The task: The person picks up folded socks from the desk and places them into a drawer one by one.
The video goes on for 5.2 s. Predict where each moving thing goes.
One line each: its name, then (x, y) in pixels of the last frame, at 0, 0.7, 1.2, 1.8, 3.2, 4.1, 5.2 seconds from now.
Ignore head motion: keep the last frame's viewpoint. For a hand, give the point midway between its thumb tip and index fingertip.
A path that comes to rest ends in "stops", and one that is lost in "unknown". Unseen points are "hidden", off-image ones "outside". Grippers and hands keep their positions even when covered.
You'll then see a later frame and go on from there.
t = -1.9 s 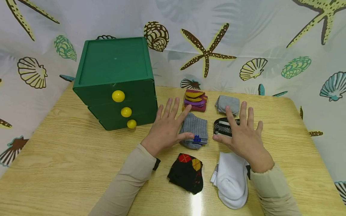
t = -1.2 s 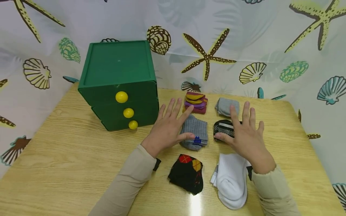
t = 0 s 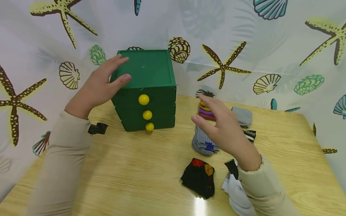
green plastic drawer with yellow knob: (143, 95) (143, 95) (143, 95) (143, 96) (143, 100) (143, 107) (142, 120)
left hand: (126, 72) (122, 63) (123, 64) stops
right hand: (183, 107) (152, 104) (137, 101) (134, 101) (134, 105) (134, 114) (132, 130)

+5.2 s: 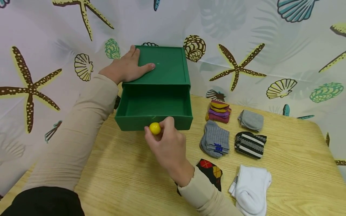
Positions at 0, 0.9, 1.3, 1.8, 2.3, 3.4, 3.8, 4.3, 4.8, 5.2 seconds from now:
green plastic drawer with yellow knob: (155, 116) (154, 124) (154, 126) stops
folded white socks: (251, 188) (251, 188) (251, 188) (251, 188) (251, 188) (249, 185) (249, 182) (247, 175) (244, 175) (243, 174)
right hand: (145, 126) (145, 137) (146, 139) (154, 141) (212, 149) (238, 164) (237, 155) (234, 154) stops

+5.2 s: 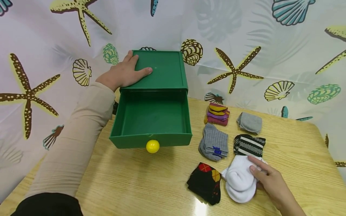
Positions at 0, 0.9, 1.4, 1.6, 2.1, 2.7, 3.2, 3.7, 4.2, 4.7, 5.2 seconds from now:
folded white socks: (242, 178) (251, 161) (226, 137) (208, 129) (170, 114) (145, 113) (138, 115) (138, 115) (136, 115) (137, 114) (140, 114)
right hand: (232, 156) (236, 144) (215, 121) (200, 114) (164, 103) (141, 102) (137, 109) (139, 114) (134, 117) (141, 109) (173, 103)

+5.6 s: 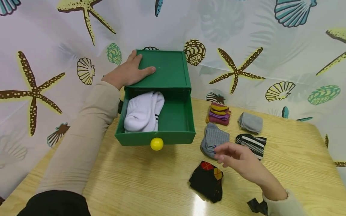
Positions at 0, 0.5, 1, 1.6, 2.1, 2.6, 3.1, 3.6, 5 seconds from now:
folded black argyle socks: (207, 181) (205, 186) (209, 175) (219, 125) (182, 104) (168, 115) (170, 119) (169, 122) (172, 116)
right hand: (203, 148) (196, 172) (198, 159) (211, 116) (181, 93) (163, 103) (165, 108) (161, 117) (166, 141)

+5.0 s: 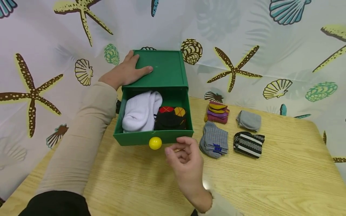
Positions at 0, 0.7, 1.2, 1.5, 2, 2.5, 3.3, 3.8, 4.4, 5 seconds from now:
green plastic drawer with yellow knob: (154, 132) (153, 131) (154, 127) (155, 120) (155, 105) (156, 95) stops
green plastic drawer with yellow knob: hidden hidden hidden hidden (137, 114) (137, 114) (137, 114) (137, 114) (154, 111) (155, 114)
right hand: (164, 141) (145, 136) (145, 132) (147, 126) (147, 110) (146, 100) (146, 98) (149, 110) (147, 111) (148, 116)

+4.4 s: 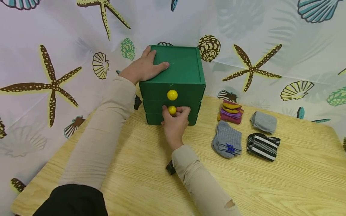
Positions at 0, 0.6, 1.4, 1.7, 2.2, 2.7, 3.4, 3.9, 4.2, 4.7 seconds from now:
green plastic drawer with yellow knob: (172, 108) (172, 111) (171, 121) (171, 126) (171, 133) (170, 135) stops
right hand: (161, 107) (162, 112) (162, 126) (162, 131) (163, 140) (163, 144) (218, 135) (217, 129) (213, 131) (218, 125)

